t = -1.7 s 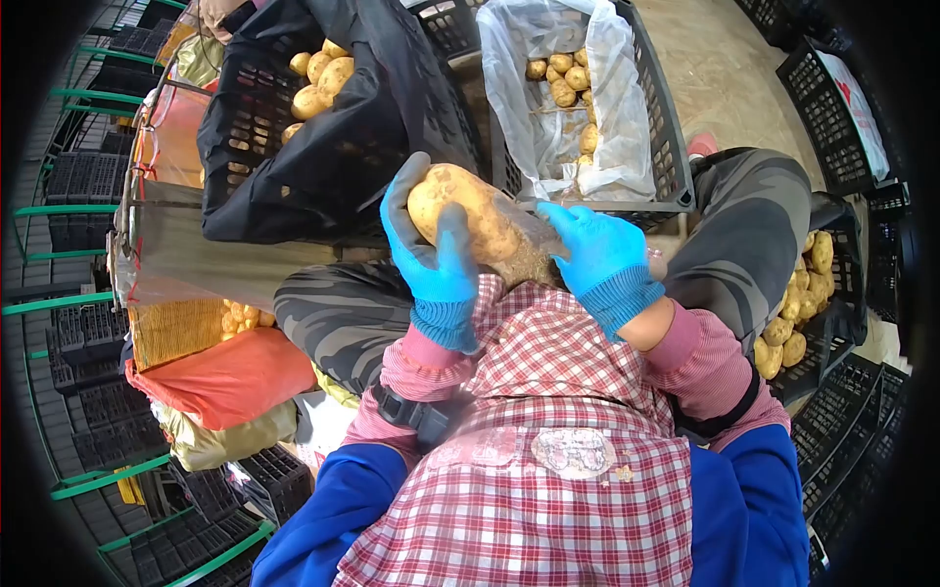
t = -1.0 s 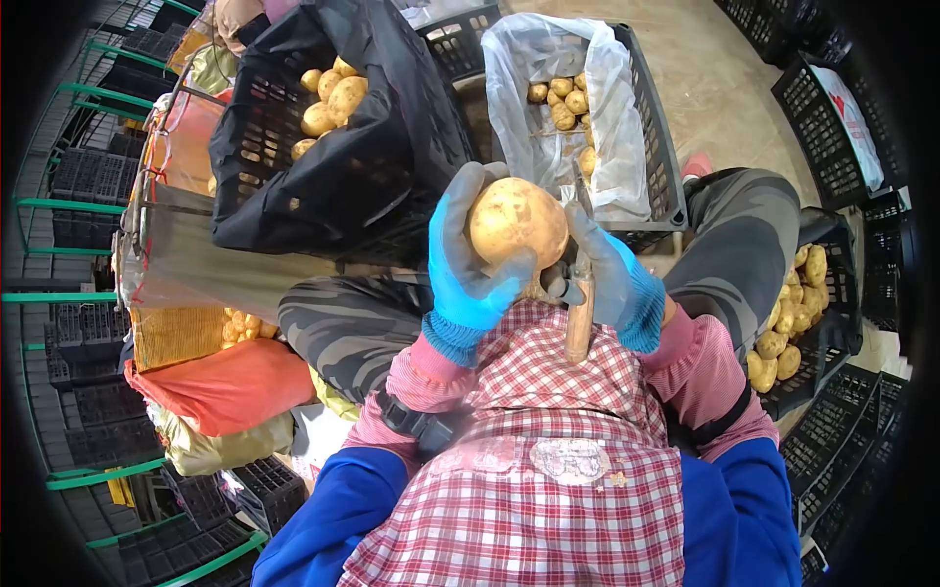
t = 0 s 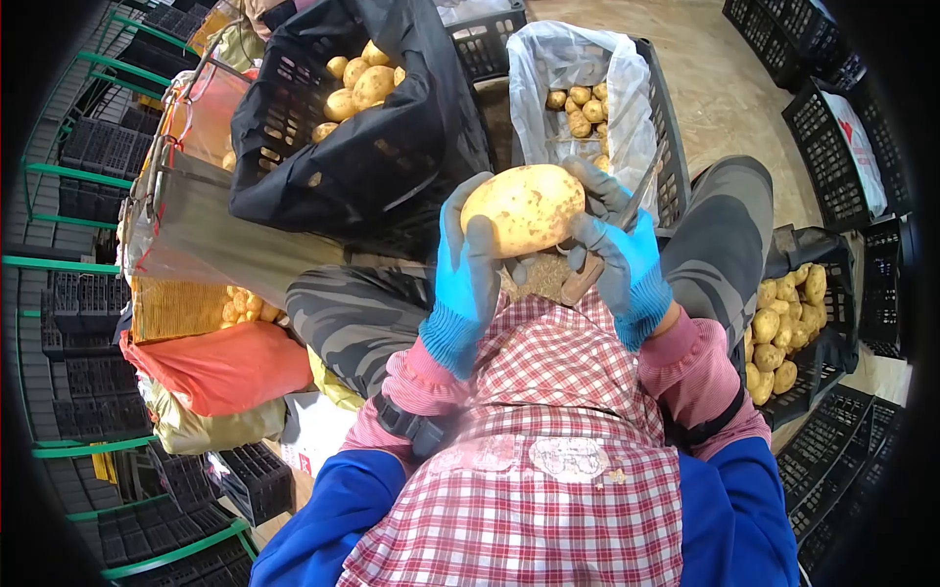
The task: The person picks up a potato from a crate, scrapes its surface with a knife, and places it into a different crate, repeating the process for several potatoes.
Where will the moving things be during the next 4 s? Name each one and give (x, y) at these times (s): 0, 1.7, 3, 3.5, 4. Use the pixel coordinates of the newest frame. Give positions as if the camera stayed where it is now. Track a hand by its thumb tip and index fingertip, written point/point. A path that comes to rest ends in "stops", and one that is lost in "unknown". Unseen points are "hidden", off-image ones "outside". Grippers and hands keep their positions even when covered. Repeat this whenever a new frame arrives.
wooden-handled knife: (614, 235) (751, 133) (587, 230) stops
large oblong potato: (523, 210) hidden (373, 93) stops
left hand: (479, 218)/(486, 181) (602, 197)/(602, 196) (548, 204)/(526, 173) (569, 220)/(527, 174) (567, 230)/(532, 187)
right hand: (573, 218)/(568, 168) (754, 112)/(727, 125) (586, 230)/(584, 206) (591, 228)/(594, 195) (587, 232)/(590, 189)

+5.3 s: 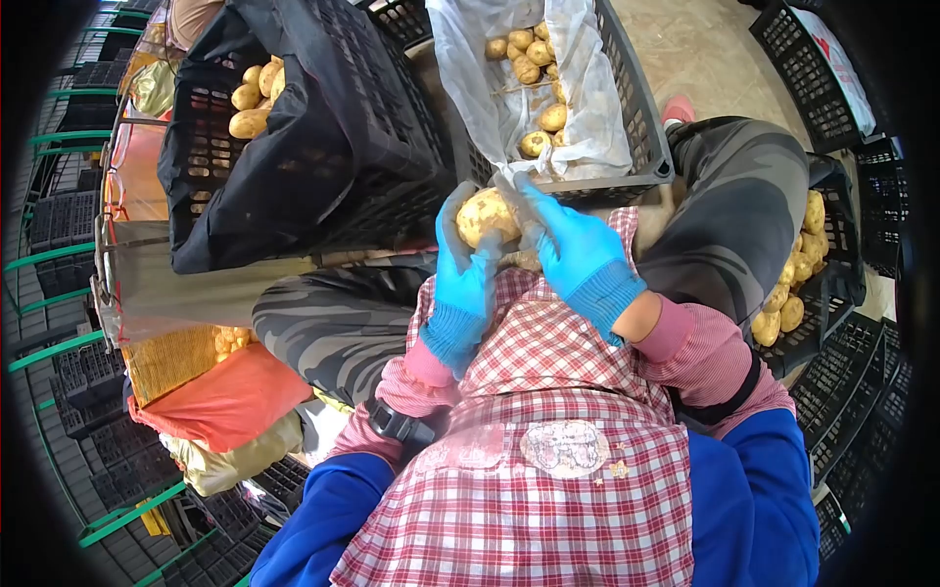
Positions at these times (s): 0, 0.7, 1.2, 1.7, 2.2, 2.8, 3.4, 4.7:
wooden-handled knife: (529, 220) (517, 237) (524, 222) (516, 230) (516, 231) (514, 247) (507, 259) (511, 244)
oval dirt-patched potato: (488, 219) (478, 218) (480, 224) (485, 232) (486, 241) (486, 249) (487, 255) (486, 257)
left hand: (494, 232)/(468, 190) (492, 232)/(465, 189) (476, 241)/(464, 194) (515, 262)/(458, 189) (513, 265)/(477, 203) (507, 266)/(475, 213) (501, 275)/(470, 218) (495, 273)/(458, 204)
right hand: (527, 232)/(523, 173) (522, 248)/(509, 194) (534, 238)/(520, 184) (529, 247)/(512, 196) (532, 245)/(519, 198) (526, 263)/(513, 215) (518, 277)/(510, 226) (513, 255)/(514, 213)

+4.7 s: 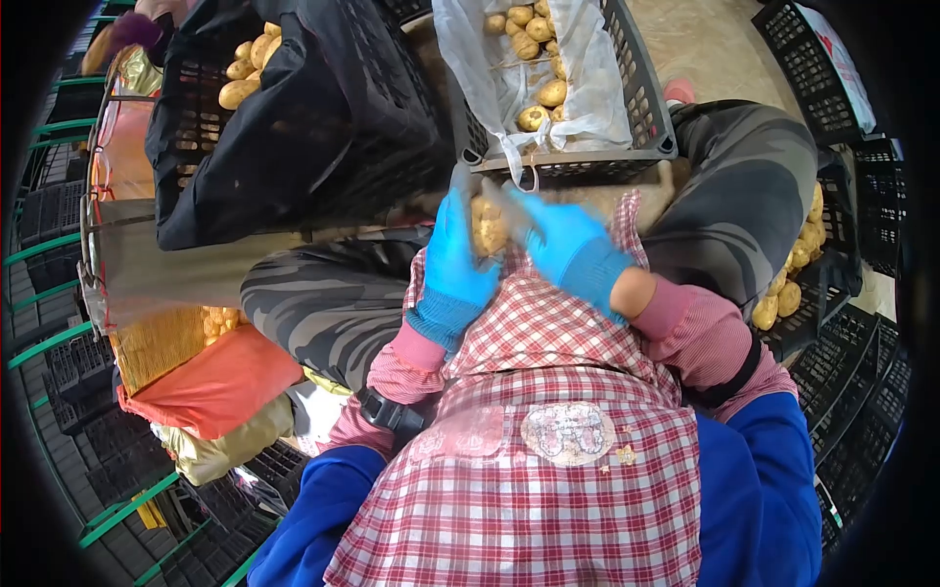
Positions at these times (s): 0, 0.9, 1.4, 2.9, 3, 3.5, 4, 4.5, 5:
wooden-handled knife: (514, 213) (573, 228) (588, 223) (606, 197) (610, 188) (605, 191) (599, 226) (582, 225) (579, 226)
oval dirt-patched potato: (489, 225) (516, 187) (522, 171) (524, 200) (509, 195) (510, 207) (504, 203) (506, 180) (513, 189)
left hand: (497, 243)/(461, 169) (453, 151)/(495, 136) (515, 185)/(494, 143) (493, 214)/(510, 151) (499, 215)/(495, 147) (547, 241)/(495, 159) (554, 247)/(477, 149) (530, 210)/(482, 126) (459, 140)/(479, 129)
right hand: (517, 223)/(518, 181) (550, 179)/(522, 163) (553, 197)/(541, 132) (567, 177)/(544, 159) (557, 184)/(540, 153) (555, 187)/(543, 163) (562, 187)/(537, 158) (554, 185)/(522, 187) (558, 185)/(526, 197)

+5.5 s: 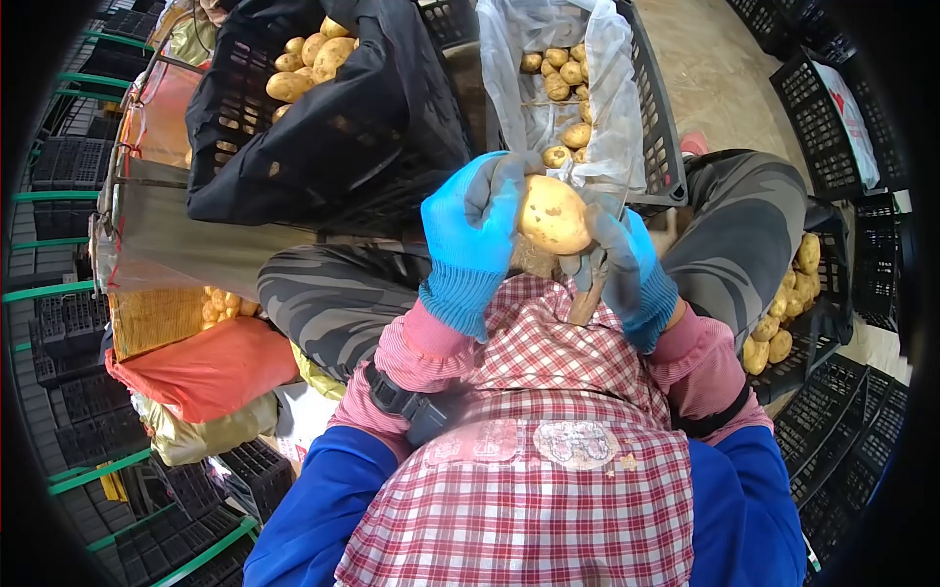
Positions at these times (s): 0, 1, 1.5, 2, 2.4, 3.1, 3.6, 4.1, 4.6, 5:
wooden-handled knife: (605, 252) (587, 256) (669, 180) (624, 146) (569, 156) (764, 116) (757, 73) (643, 92) (551, 162) (551, 150)
oval dirt-patched potato: (554, 214) (532, 217) (309, 108) (424, 124) (480, 162) hidden hidden (298, 53) stops
oval yellow potato: (577, 135) (577, 135) (577, 135) (577, 135) (577, 135) (577, 135) (577, 137) (588, 93) (488, 145) (487, 150)
left hand: (515, 167)/(526, 163) (554, 265)/(515, 173) (183, 144)/(207, 59) (365, 105)/(407, 10) (518, 187)/(497, 81) outside (588, 137)/(578, 131) (531, 67)/(590, 70) (441, 118)/(494, 113) (455, 129)/(513, 127)
right hand: (589, 210)/(562, 221) (577, 215)/(566, 185) (660, 113)/(644, 104) (602, 152)/(610, 101) (571, 196)/(562, 98) (741, 66)/(729, 57) (765, 56)/(740, 65) (646, 79)/(631, 66) (555, 159)/(535, 107) (547, 165)/(536, 120)

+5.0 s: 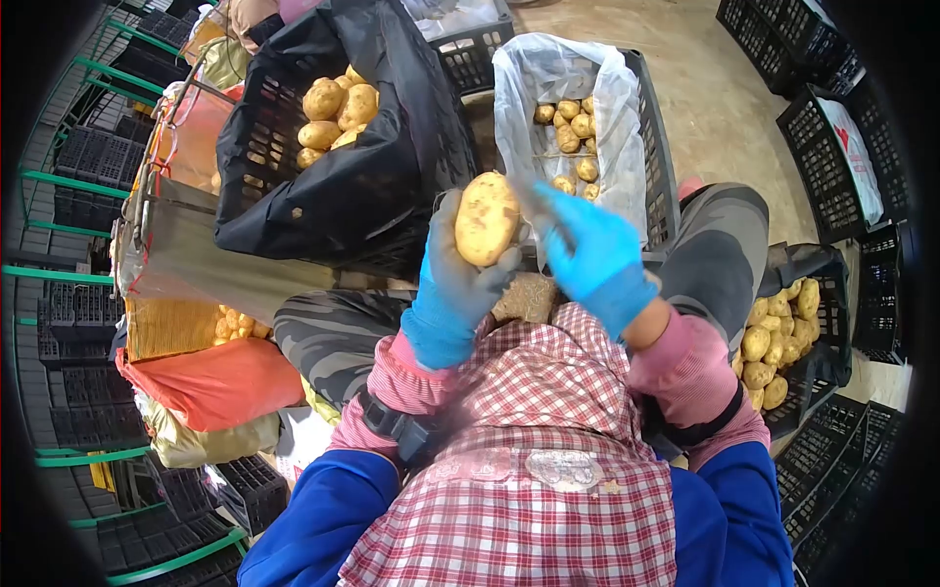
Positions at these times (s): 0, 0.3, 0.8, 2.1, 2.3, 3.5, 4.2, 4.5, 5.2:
wooden-handled knife: (543, 220) (551, 220) (547, 225) (563, 259) (589, 243) (600, 259) (583, 293) (592, 287) (646, 285)
oval yellow potato: (486, 219) (508, 220) (498, 227) (500, 241) (501, 240) (538, 230) (552, 226) (552, 235) (594, 221)
left hand: (460, 198)/(510, 198) (476, 197)/(517, 192) (477, 216)/(516, 201) (450, 215)/(506, 208) (441, 216)/(505, 198) (491, 216)/(529, 214) (559, 271)/(508, 180) (569, 282)/(524, 193) (570, 283)/(529, 183)
right hand: (539, 233)/(532, 191) (551, 234)/(542, 187) (545, 237)/(529, 189) (555, 259)/(545, 209) (573, 216)/(564, 207) (524, 281)/(562, 185) (612, 204)/(555, 203) (609, 226)/(566, 198) (624, 261)/(618, 171)

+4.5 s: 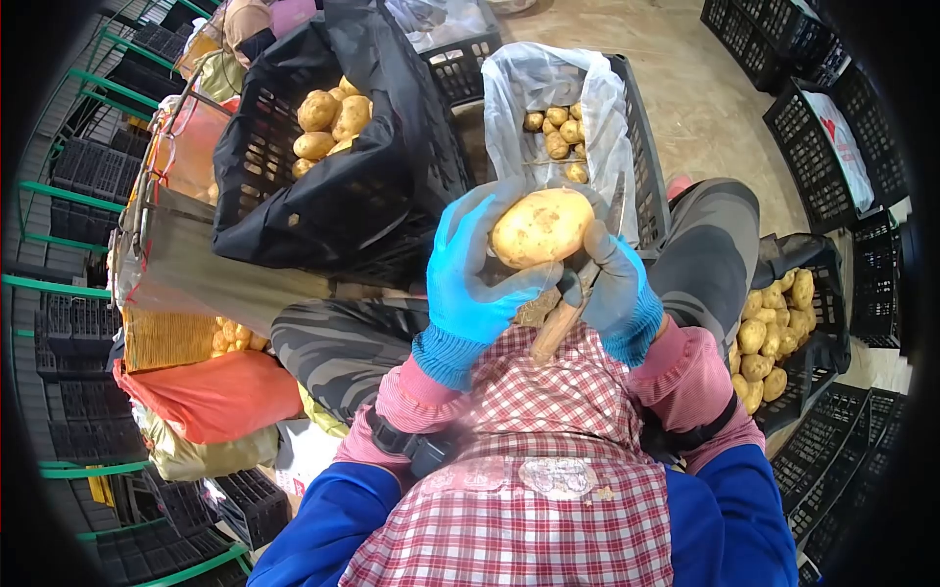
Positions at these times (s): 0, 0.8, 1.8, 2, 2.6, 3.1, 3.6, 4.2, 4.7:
wooden-handled knife: (583, 279) (635, 271) (761, 368) (836, 328) (708, 150) (594, 228) (624, 257) (706, 162) (709, 151)
oval yellow potato: (542, 227) (573, 205) (788, 328) hidden hidden hidden hidden hidden hidden
small round potato: (554, 192) (554, 192) (554, 192) (554, 192) (577, 151) (533, 168) (77, 228) hidden hidden
small yellow potato: (565, 217) (565, 217) (565, 217) (565, 217) (565, 217) hidden hidden (581, 194) (569, 173)
left hand: (561, 273)/(513, 189) (560, 269)/(518, 177) (561, 143)/(558, 140) (540, 147)/(541, 144) (567, 138)/(574, 140) (531, 179)/(509, 133) (83, 212)/(68, 224) (583, 186)/(581, 175) (577, 131)/(583, 152)
right hand: (596, 217)/(554, 194) (612, 247)/(603, 165) (780, 345)/(792, 339) (846, 301)/(846, 289) (689, 126)/(678, 132) (567, 183)/(556, 153) (598, 204)/(592, 193) (686, 170)/(680, 153) (687, 160)/(679, 142)

